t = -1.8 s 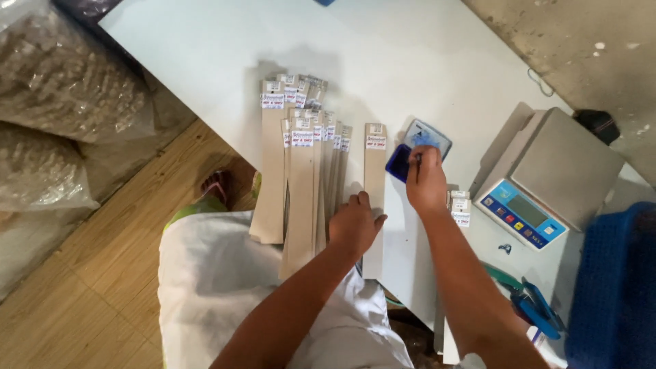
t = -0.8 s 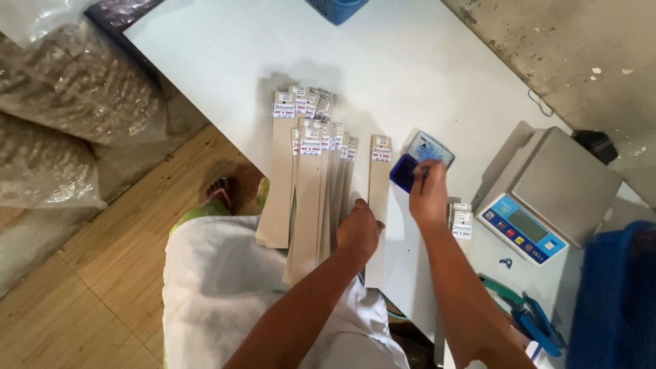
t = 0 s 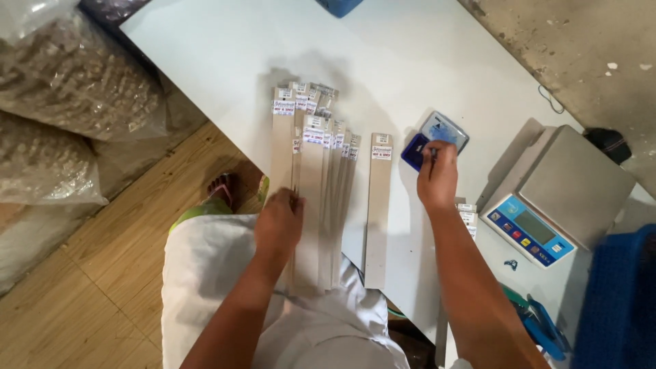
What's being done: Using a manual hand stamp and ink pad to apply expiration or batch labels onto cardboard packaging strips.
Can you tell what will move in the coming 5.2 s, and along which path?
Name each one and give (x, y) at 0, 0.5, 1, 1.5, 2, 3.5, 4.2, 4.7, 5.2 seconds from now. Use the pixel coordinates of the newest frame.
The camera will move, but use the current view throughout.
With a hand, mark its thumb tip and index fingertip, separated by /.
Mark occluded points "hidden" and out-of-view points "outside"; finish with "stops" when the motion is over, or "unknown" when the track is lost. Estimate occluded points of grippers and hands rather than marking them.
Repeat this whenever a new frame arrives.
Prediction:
small blue hand stamp: (432, 155) (426, 152) (377, 157) (432, 157) (395, 153) (434, 163) (385, 150) (429, 148) (435, 163)
labelled cardboard strip: (378, 210) (378, 210) (378, 210) (378, 207) (333, 195) (307, 199) hidden hidden hidden
labelled cardboard strip: hidden hidden hidden hidden (375, 206) (373, 205) (307, 200) stops
left hand: (300, 201)/(295, 200) (379, 228)/(362, 211) (382, 226)/(364, 211) (379, 228)/(362, 211) (328, 202)/(324, 208) (375, 217)/(370, 210) (309, 210)/(293, 193) (385, 217)/(365, 189) (372, 202)/(363, 211)
right hand: (425, 152)/(427, 149) (423, 151)/(424, 149) (380, 160)/(381, 161) (431, 153)/(434, 149) (397, 150)/(402, 147) (430, 158)/(433, 157) (382, 150)/(385, 148) (429, 145)/(433, 144) (430, 157)/(434, 157)

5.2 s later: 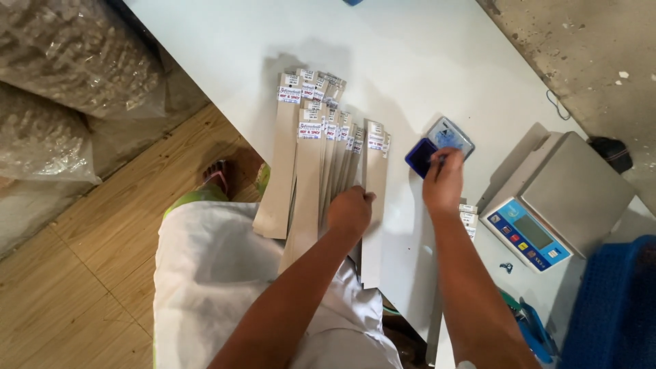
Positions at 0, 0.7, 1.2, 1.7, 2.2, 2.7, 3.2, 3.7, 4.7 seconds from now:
small blue hand stamp: (440, 161) (377, 154) (439, 156) (433, 158) (409, 142) (395, 140) (429, 132) (474, 141) (461, 171)
labelled cardboard strip: (374, 203) (320, 193) (316, 190) (316, 190) hidden hidden hidden hidden hidden
labelled cardboard strip: hidden (374, 208) (375, 204) (348, 196) (320, 183) stops
labelled cardboard strip: hidden hidden hidden (377, 207) (377, 207) (377, 207) (377, 207) (377, 207) (399, 225)
left hand: (374, 196)/(364, 205) (316, 189)/(306, 176) (383, 202)/(360, 174) (345, 174)/(346, 178) (381, 185)/(376, 167) (383, 198)/(385, 170) (384, 198)/(385, 170) (392, 174)/(372, 142) (419, 193)/(422, 167)
right hand: (435, 154)/(440, 155) (382, 150)/(382, 152) (438, 151)/(443, 148) (431, 152)/(434, 152) (412, 140)/(416, 135) (394, 138)/(397, 133) (431, 133)/(434, 129) (484, 136)/(491, 136) (464, 169)/(458, 165)

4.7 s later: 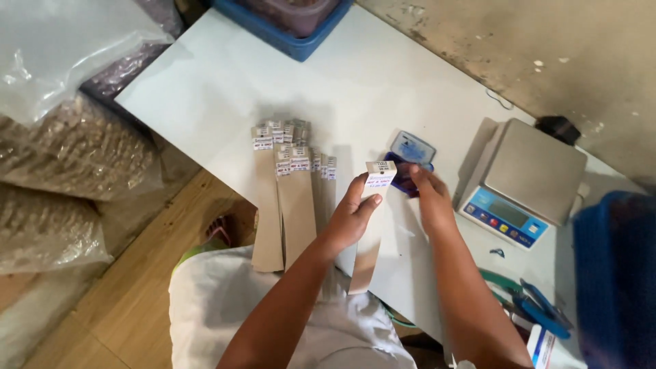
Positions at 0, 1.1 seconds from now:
small blue hand stamp: (411, 170) (432, 195)
labelled cardboard strip: (370, 228) (386, 267)
left hand: (379, 196)/(378, 174) (400, 225)/(377, 188)
right hand: (413, 168)/(410, 166) (473, 235)/(495, 219)

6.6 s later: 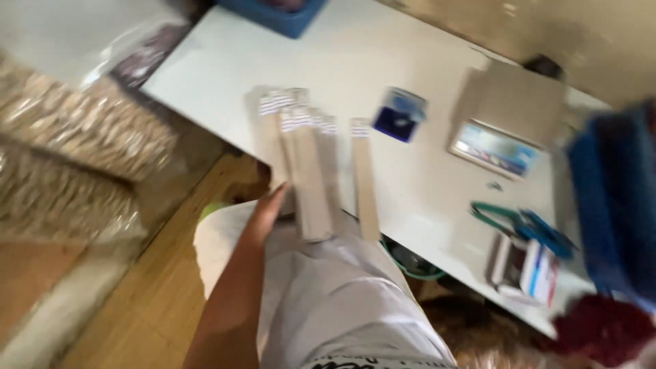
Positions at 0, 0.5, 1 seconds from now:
labelled cardboard strip: (365, 181) (350, 195) (317, 189)
left hand: (287, 178)/(277, 188) (289, 208)/(268, 186) (278, 205)/(268, 189)
right hand: (609, 262)/(617, 247) (347, 210)/(366, 193) (322, 188)/(327, 180)

